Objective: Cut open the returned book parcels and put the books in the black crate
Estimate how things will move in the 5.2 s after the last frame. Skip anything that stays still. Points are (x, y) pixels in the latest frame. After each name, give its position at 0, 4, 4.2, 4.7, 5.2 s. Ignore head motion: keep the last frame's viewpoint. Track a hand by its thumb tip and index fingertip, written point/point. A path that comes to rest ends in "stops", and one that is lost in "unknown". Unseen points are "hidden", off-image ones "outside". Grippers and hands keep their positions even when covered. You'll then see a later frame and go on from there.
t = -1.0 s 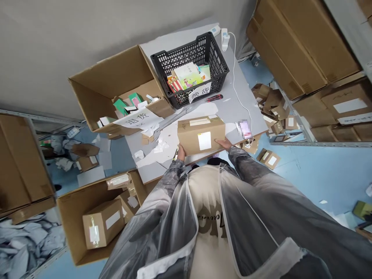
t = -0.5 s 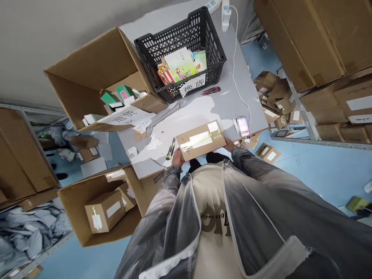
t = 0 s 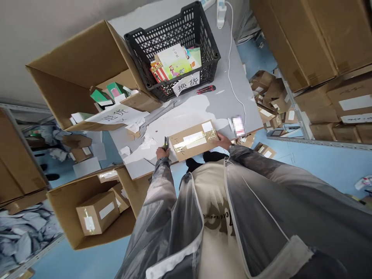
yellow and black utility knife: (166, 144) (170, 158) (171, 156) (174, 153) (174, 151)
left hand: (168, 149)/(164, 148) (169, 158)/(173, 156) (168, 160)/(171, 158) (170, 158)/(175, 156) (170, 153)/(175, 151)
right hand: (210, 141)/(211, 132) (182, 146)/(176, 138) (183, 142)/(181, 134) stops

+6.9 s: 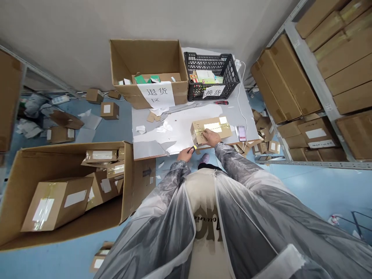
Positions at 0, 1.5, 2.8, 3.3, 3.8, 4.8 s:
yellow and black utility knife: (192, 150) (193, 147) (191, 143) (193, 144) (197, 157) (187, 145)
left hand: (192, 150)/(193, 149) (192, 146)/(192, 152) (190, 144)/(192, 147) (192, 145)/(195, 150) (197, 157)/(197, 161) unknown

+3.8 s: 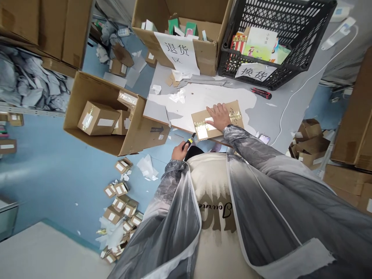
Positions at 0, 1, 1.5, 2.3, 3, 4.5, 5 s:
small cardboard parcel: (217, 121) (216, 125) (215, 129) (218, 127) (214, 122) (216, 123) (214, 130)
yellow and black utility knife: (188, 143) (186, 125) (185, 117) (176, 118) stops
right hand: (202, 122)/(207, 107) (205, 123)/(216, 109) (217, 125)/(236, 121) (216, 129)/(241, 127) (214, 128)/(239, 128) (222, 135)/(222, 131) (201, 144)/(205, 133)

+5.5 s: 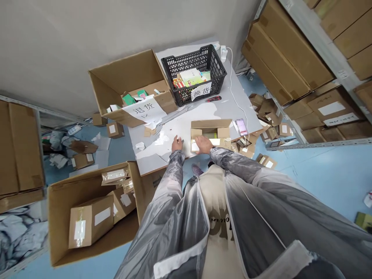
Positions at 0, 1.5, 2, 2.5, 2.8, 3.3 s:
yellow and black utility knife: hidden (186, 149) (180, 153) (173, 152) stops
left hand: (182, 139)/(177, 136) (183, 150)/(186, 155) (177, 153)/(181, 159) (178, 156)/(174, 154) (181, 158)/(173, 149) (187, 141)/(180, 136)
right hand: (196, 152)/(195, 142) (200, 151)/(199, 141) (207, 149)/(206, 137) (226, 147)/(224, 149) (222, 146)/(217, 144) (216, 146)/(212, 141)

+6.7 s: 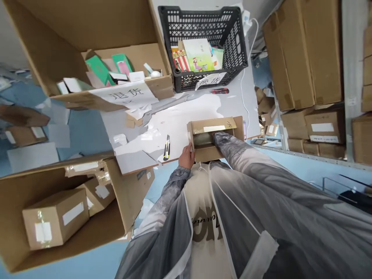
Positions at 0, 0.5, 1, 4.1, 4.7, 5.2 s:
small cardboard parcel: (214, 138) (208, 139) (209, 133) (198, 131) stops
yellow-green book: (205, 139) (205, 139) (199, 135) (209, 127) (248, 119) (239, 119)
translucent white wrapping sheet: hidden hidden hidden (241, 98) (254, 104) (254, 104)
left hand: (193, 151)/(192, 142) (190, 150)/(189, 147) (190, 145)/(188, 144) (223, 130)/(209, 130) (268, 144)/(264, 123) (253, 162)/(258, 133)

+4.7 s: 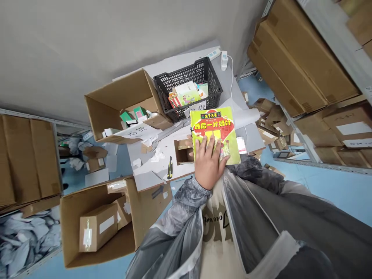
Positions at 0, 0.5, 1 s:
yellow-green book: (215, 137) (209, 139) (191, 152)
left hand: (231, 159)/(224, 139) (226, 177)/(218, 149) (180, 158)/(189, 148)

